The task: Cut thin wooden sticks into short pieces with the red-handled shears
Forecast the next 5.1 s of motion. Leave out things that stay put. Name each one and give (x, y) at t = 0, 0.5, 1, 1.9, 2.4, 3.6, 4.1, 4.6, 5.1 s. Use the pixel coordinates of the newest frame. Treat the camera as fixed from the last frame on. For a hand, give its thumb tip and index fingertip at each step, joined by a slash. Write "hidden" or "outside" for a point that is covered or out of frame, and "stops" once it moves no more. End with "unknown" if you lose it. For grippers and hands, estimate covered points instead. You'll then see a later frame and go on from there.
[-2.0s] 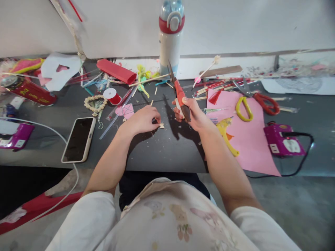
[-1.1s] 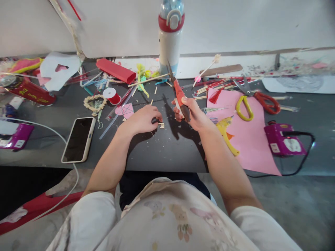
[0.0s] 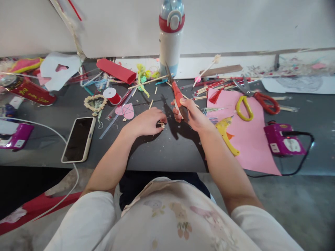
red-handled shears: (177, 94) (176, 94) (173, 98) (171, 100) (170, 101) (161, 108) (160, 110) stops
long thin wooden stick: (150, 81) (150, 81) (150, 81) (150, 81) (150, 81) (134, 98) (133, 102) stops
left hand: (162, 128)/(164, 125) (157, 120)/(163, 120) (155, 115)/(160, 116) (158, 123)/(162, 124) (157, 122)/(161, 123) (142, 97)/(145, 92) (145, 95)/(146, 97) (145, 96)/(147, 99) (144, 97)/(146, 102)
right hand: (177, 97)/(181, 109) (177, 98)/(179, 109) (175, 102)/(175, 111) (172, 103)/(176, 115) (170, 104)/(175, 115) (162, 115)/(164, 117) (164, 117)/(163, 120) (163, 120)/(165, 121) (161, 122)/(164, 122)

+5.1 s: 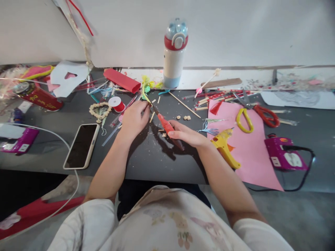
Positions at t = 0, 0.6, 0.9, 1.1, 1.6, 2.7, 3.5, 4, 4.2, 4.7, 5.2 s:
long thin wooden stick: (138, 112) (138, 103) (138, 103) (138, 103) (138, 103) (134, 110) stops
left hand: (148, 107)/(150, 111) (158, 109)/(155, 111) (170, 117)/(167, 113) (173, 119)/(168, 113) (172, 119)/(168, 113) (144, 103)/(147, 103) (143, 104)/(146, 109) (143, 105)/(147, 109) (143, 106)/(144, 114) (143, 106)/(143, 115) (144, 106)/(147, 109)

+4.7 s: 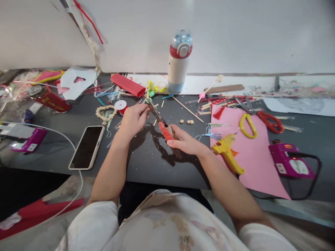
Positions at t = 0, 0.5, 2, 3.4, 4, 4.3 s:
red-handled shears: (163, 128) (164, 126) (165, 125) (170, 124) (167, 125) (167, 126)
left hand: (149, 110)/(148, 118) (150, 110)/(152, 112) (150, 108)/(151, 109) stops
right hand: (164, 141)/(167, 136) (164, 140)/(168, 135) (170, 129)/(168, 132) (170, 129)/(166, 127) (168, 132)/(166, 129) (169, 132)/(167, 129)

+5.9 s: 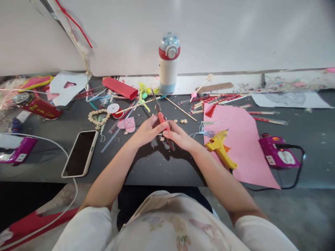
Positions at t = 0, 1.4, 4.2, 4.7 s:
long thin wooden stick: (135, 106) (135, 106) (133, 117) (134, 118)
left hand: (167, 122)/(166, 122) (160, 117)/(155, 116) (145, 110)/(146, 109) (145, 111)/(147, 109)
right hand: (161, 132)/(160, 125) (165, 121)/(165, 127) (167, 119)/(160, 132) (167, 126)/(165, 134)

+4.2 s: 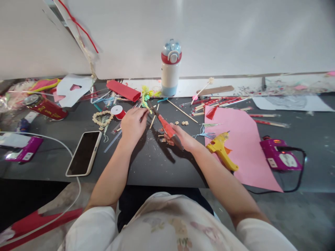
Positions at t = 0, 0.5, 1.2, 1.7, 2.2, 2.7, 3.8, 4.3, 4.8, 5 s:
long thin wooden stick: (136, 119) (137, 119) (136, 119) (135, 118) (136, 118) (140, 111) (140, 111) (137, 115) stops
left hand: (148, 112)/(149, 111) (148, 112)/(149, 111) (147, 114)/(149, 111) (147, 113)/(148, 112) (146, 113)/(148, 112) (162, 118)/(160, 124) (158, 116)/(157, 117) (147, 112)/(148, 109) stops
right hand: (168, 121)/(161, 133) (169, 127)/(167, 135) (167, 128)/(167, 135) (166, 133)/(164, 136) (165, 134)/(165, 137) (165, 129)/(167, 135) stops

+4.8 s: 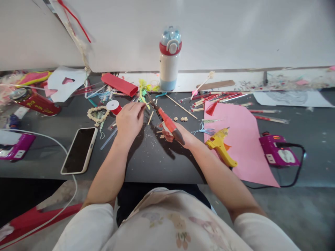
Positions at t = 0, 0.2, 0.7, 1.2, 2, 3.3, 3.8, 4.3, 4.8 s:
left hand: (144, 107)/(146, 106) (144, 107)/(146, 106) (144, 108)/(146, 106) (145, 108)/(147, 106) (146, 108)/(146, 106) (169, 116)/(167, 123) (158, 111)/(157, 119) (146, 109)/(146, 108) (146, 109)/(146, 108)

